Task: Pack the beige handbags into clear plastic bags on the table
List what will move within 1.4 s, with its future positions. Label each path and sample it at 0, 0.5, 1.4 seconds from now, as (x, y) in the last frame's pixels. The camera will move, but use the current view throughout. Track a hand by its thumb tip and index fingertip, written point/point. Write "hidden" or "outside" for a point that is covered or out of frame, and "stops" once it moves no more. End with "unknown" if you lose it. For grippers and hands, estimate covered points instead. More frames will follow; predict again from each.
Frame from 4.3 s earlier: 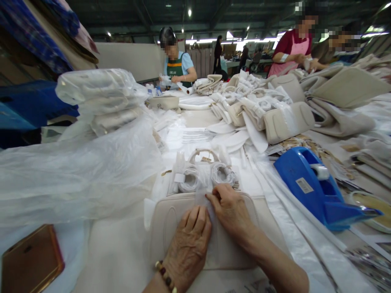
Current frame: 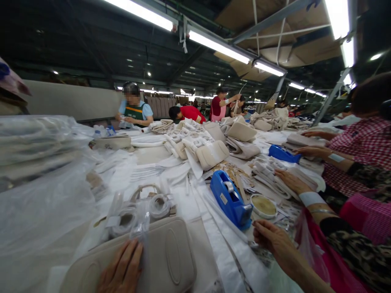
beige handbag with wrapped handles: (136, 254) (136, 261) (128, 258)
left hand: (132, 267)/(143, 247) (122, 283)/(143, 245) (131, 267)/(144, 246)
right hand: (256, 221)/(254, 226) (197, 243)/(204, 254) (142, 224)/(138, 225)

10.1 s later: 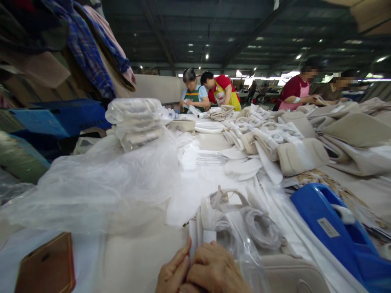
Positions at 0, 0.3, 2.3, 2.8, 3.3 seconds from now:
beige handbag with wrapped handles: (250, 269) (259, 275) (234, 216) (235, 239) (243, 243)
left hand: (189, 257)/(192, 241) (205, 277)/(188, 235) unknown
right hand: (180, 287)/(190, 282) (220, 267)/(210, 264) (212, 179)/(212, 178) (215, 181)/(215, 181) (214, 175)/(213, 173)

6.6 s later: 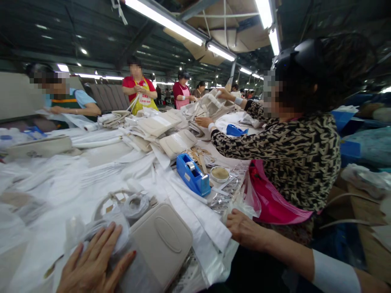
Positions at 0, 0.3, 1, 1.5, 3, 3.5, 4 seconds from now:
beige handbag with wrapped handles: hidden (145, 245) (145, 244) (114, 269) (133, 247) (143, 234) (137, 218)
small clear printed plastic bag: hidden hidden (250, 224) (158, 276) (121, 222) (112, 223) (112, 223)
right hand: (229, 233)/(233, 239) (232, 233)/(232, 238) (241, 213)/(238, 214) (174, 241)/(180, 247) (141, 193)/(140, 196) (150, 185)/(147, 188) (132, 189)/(128, 190)

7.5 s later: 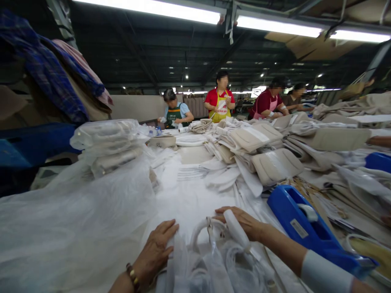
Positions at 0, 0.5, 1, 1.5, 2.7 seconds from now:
thin white foam wrapping sheet: (192, 210) (192, 210) (195, 212) (201, 211) (193, 212)
left hand: (174, 247)/(178, 228) (179, 223)/(182, 218) (176, 216)/(177, 219) (191, 213)/(186, 215) (146, 217)/(153, 220)
right hand: (223, 232)/(215, 220) (216, 223)/(208, 209) (218, 218)/(215, 220) (216, 218)/(221, 210) (244, 210)/(238, 212)

